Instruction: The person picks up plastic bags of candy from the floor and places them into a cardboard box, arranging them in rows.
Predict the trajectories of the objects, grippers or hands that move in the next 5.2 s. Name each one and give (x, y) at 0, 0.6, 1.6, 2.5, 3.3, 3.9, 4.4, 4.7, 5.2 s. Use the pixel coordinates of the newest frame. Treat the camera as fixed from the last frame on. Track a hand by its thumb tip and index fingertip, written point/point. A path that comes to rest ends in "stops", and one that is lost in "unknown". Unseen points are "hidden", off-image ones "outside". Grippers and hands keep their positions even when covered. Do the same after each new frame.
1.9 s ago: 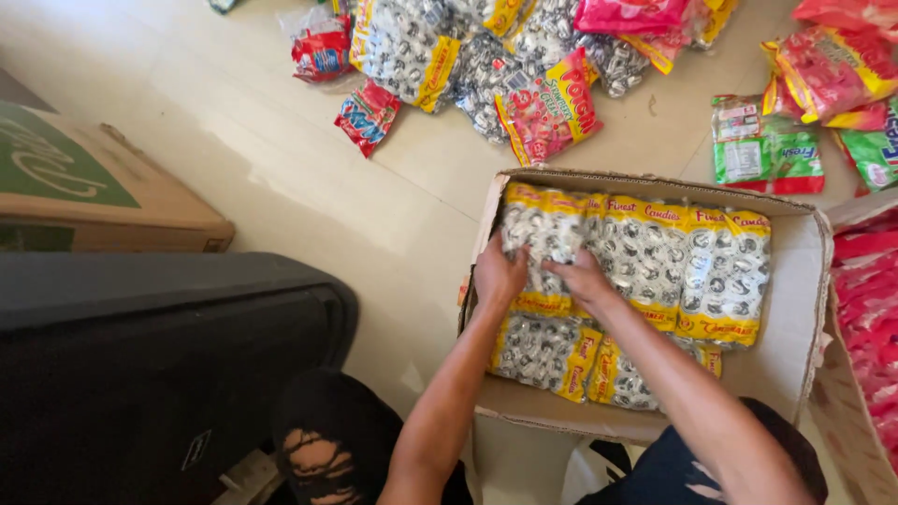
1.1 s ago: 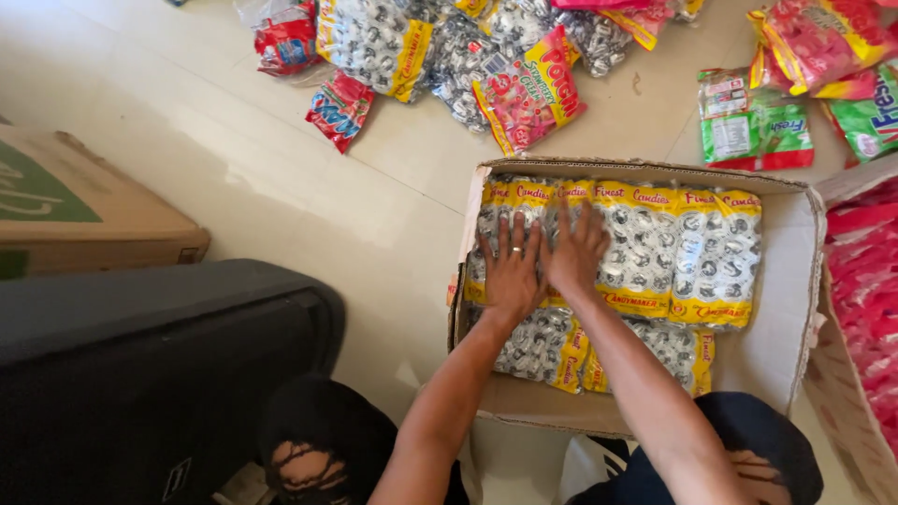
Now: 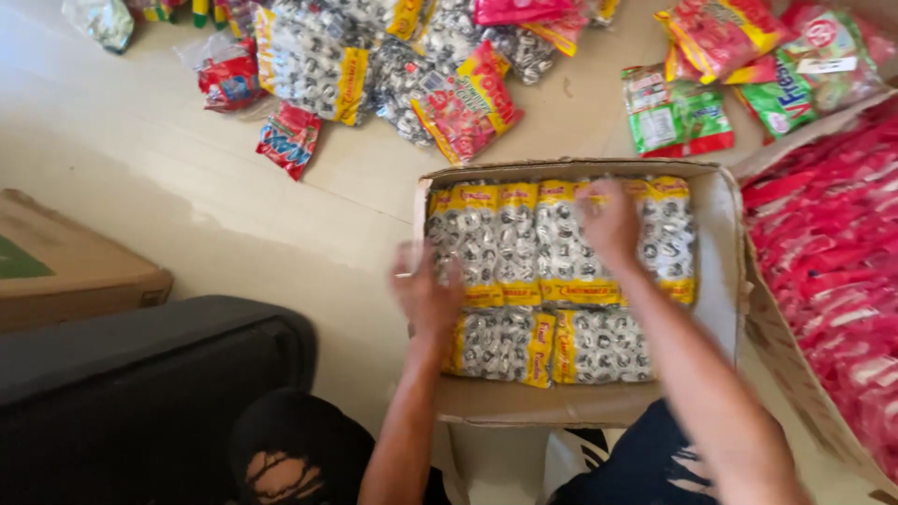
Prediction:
open cardboard box: (578, 292) (575, 307) (651, 312) stops
yellow-edged Finest Candies bag: (312, 67) (312, 67) (312, 67) (327, 103) (379, 116) (641, 265) (587, 341) (619, 280) (611, 240)
left hand: (456, 268)/(431, 246) (437, 273)/(432, 267) (294, 102)/(292, 116) (313, 110)/(272, 86) (368, 102)/(367, 80) (604, 274)/(615, 249) (568, 312)/(570, 295) (595, 262)/(594, 240) (583, 224)/(572, 211)
right hand: (578, 199)/(588, 193) (716, 258)/(731, 263) (633, 82)/(642, 75) (357, 127)/(362, 76) (428, 189)/(440, 139) (668, 272)/(690, 244) (599, 326)/(610, 309) (628, 267)/(637, 253) (588, 258)/(617, 232)

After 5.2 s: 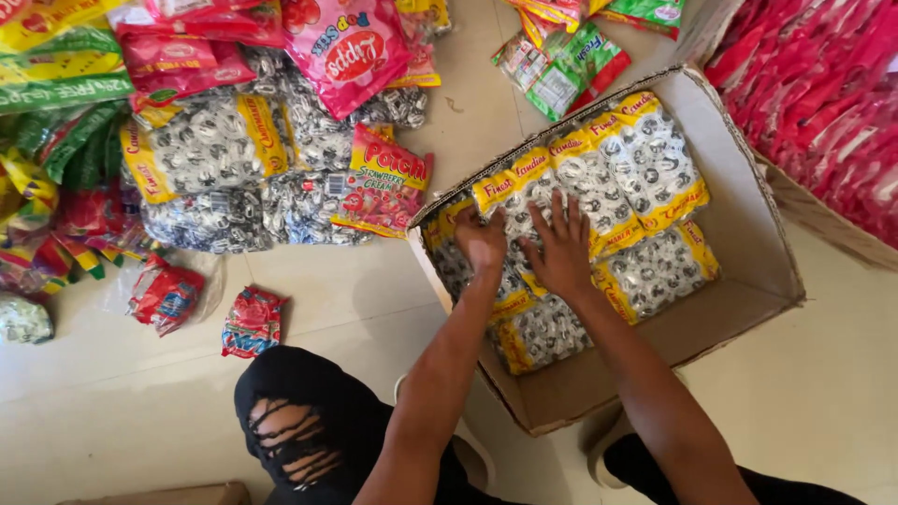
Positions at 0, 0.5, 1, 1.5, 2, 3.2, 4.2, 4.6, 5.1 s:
yellow-edged Finest Candies bag: (526, 224) (524, 219) (539, 212) (519, 234) stops
yellow-edged Finest Candies bag: (205, 149) (205, 149) (205, 149) (205, 149) (242, 156) (210, 202) (580, 339) (599, 228) (576, 157)
left hand: (501, 210)/(486, 204) (522, 214)/(517, 177) (535, 223)/(528, 200) (352, 173)/(343, 160) (188, 183)/(165, 179) (212, 236)/(186, 222) (535, 293)/(534, 282) (548, 196)/(545, 195) (560, 164)/(542, 127)
right hand: (522, 242)/(531, 204) (526, 237)/(538, 199) (540, 230)/(546, 200) (432, 221)/(437, 190) (320, 158)/(327, 138) (266, 216)/(238, 167) (585, 286)/(572, 287) (604, 181)/(599, 184) (574, 169)/(576, 131)

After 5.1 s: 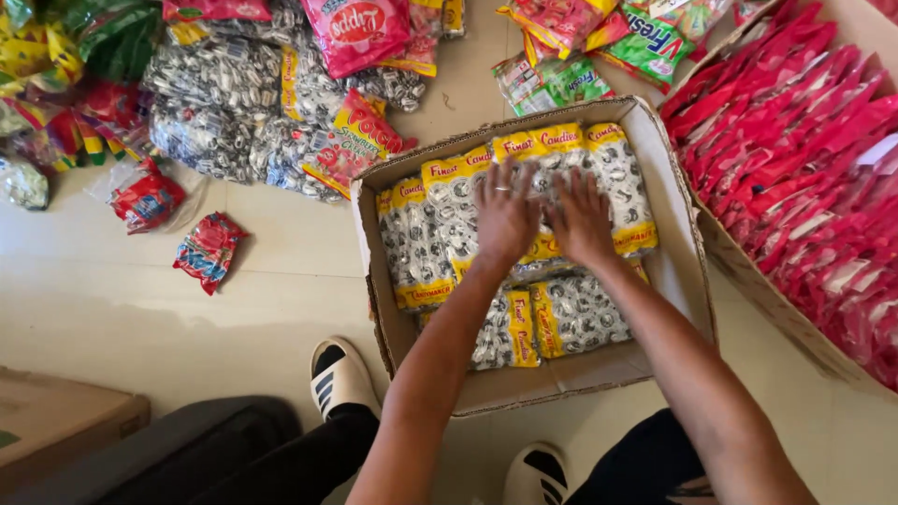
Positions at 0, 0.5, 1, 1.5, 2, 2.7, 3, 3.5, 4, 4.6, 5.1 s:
yellow-edged Finest Candies bag: (544, 189) (546, 191) (539, 230) stops
yellow-edged Finest Candies bag: (290, 157) (290, 157) (290, 157) (290, 157) (290, 157) (301, 182) (295, 185) (330, 215) (322, 234) (445, 313) (507, 352)
left hand: (535, 194)/(526, 157) (551, 202)/(536, 167) (500, 242)/(484, 207) (495, 223)/(491, 216) (343, 165)/(349, 170) (329, 203)/(332, 216) (310, 199)/(323, 202) (324, 204)/(324, 201) (289, 199)/(322, 189) (434, 295)/(430, 265) (482, 319)/(480, 305)
right hand: (551, 204)/(561, 171) (550, 208)/(551, 176) (528, 244)/(554, 198) (522, 249)/(542, 212) (377, 221)/(388, 199) (327, 233)/(318, 196) (324, 236)/(307, 195) (353, 207)/(356, 193) (356, 246)/(355, 213) (469, 327)/(480, 273) (524, 340)/(522, 309)

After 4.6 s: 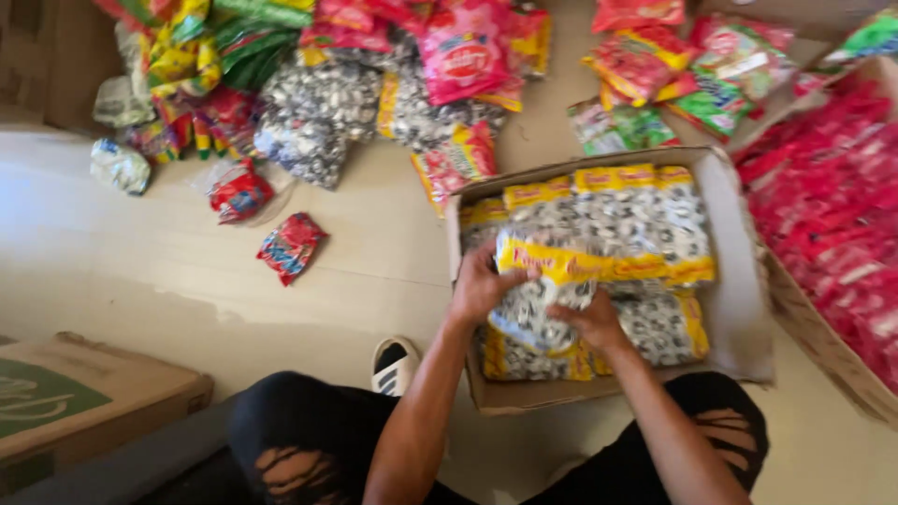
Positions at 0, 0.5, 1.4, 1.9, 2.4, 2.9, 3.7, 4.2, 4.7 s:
yellow-edged Finest Candies bag: (547, 288) (581, 328) (573, 330) (584, 325) (580, 328) (593, 341) (629, 278) (639, 232) (666, 234)
left hand: (537, 273)/(532, 250) (565, 303)/(561, 294) (569, 328)/(566, 305) (578, 330)/(563, 300) (569, 333)/(553, 311) (590, 358)/(583, 333) (616, 267)/(613, 248) (622, 230)/(593, 204) (690, 264)/(661, 208)
right hand: (550, 312)/(558, 270) (593, 330)/(588, 307) (591, 318)/(584, 301) (598, 323)/(597, 304) (592, 327)/(590, 313) (633, 300)/(612, 293) (664, 313)/(670, 297) (683, 282)/(686, 270) (648, 279)/(646, 285)

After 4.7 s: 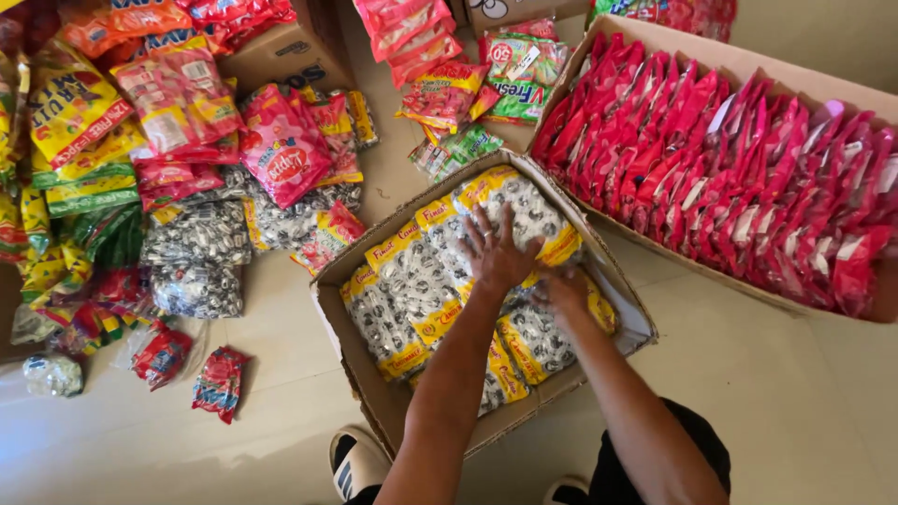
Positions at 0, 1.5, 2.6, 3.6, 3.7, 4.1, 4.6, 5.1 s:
yellow-edged Finest Candies bag: (519, 222) (561, 208) stops
yellow-edged Finest Candies bag: (198, 289) (198, 289) (208, 299) (217, 272) (221, 264) (245, 233) (355, 263) (481, 329)
left hand: (543, 240)/(505, 202) (281, 277)/(287, 281) (264, 300)/(287, 301) (242, 261)/(269, 246) (247, 243)/(274, 232) (258, 191)/(278, 183) (391, 184)/(404, 181) (465, 276)/(471, 278)
right hand: (536, 263)/(541, 269) (342, 264)/(345, 262) (289, 318)/(262, 281) (286, 270)/(283, 255) (289, 263)/(287, 248) (331, 226)/(336, 215) (439, 260)/(444, 212) (513, 300)/(511, 283)

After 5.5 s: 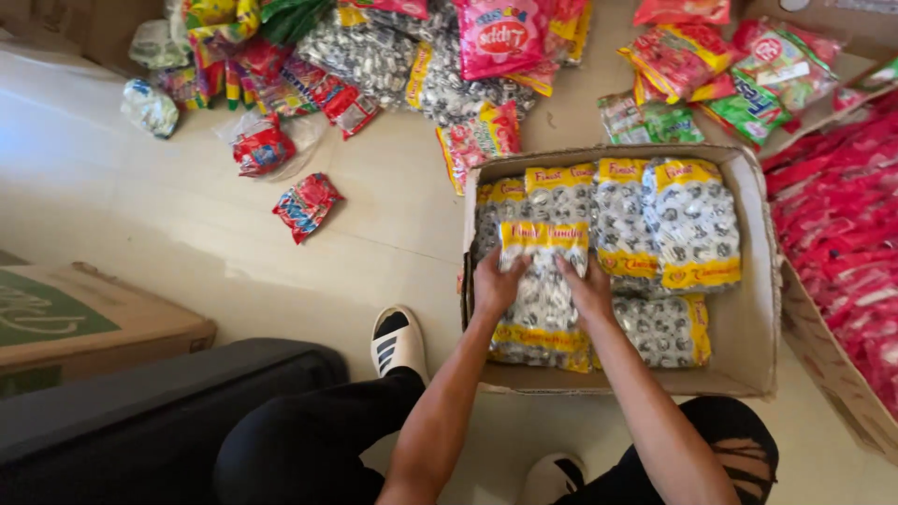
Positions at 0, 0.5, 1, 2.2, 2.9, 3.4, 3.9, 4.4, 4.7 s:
yellow-edged Finest Candies bag: (542, 288) (521, 218) (509, 225) (501, 225) stops
yellow-edged Finest Candies bag: (452, 87) (452, 87) (452, 87) (452, 87) (463, 87) (465, 92) (471, 98) (460, 88) (455, 82)
left hand: (530, 259)/(523, 245) (519, 226)/(490, 192) (524, 220)/(525, 190) (463, 131)/(464, 134) (444, 121)/(448, 128) (446, 106)/(452, 124) (464, 118)/(464, 120) (451, 104)/(448, 104) (427, 79)/(421, 79)
right hand: (561, 260)/(566, 251) (528, 226)/(549, 195) (525, 226)/(533, 198) (470, 140)/(477, 109) (472, 145)/(474, 106) (477, 157)/(470, 122) (485, 165)/(485, 136) (459, 145)/(481, 86) (457, 133)/(482, 74)

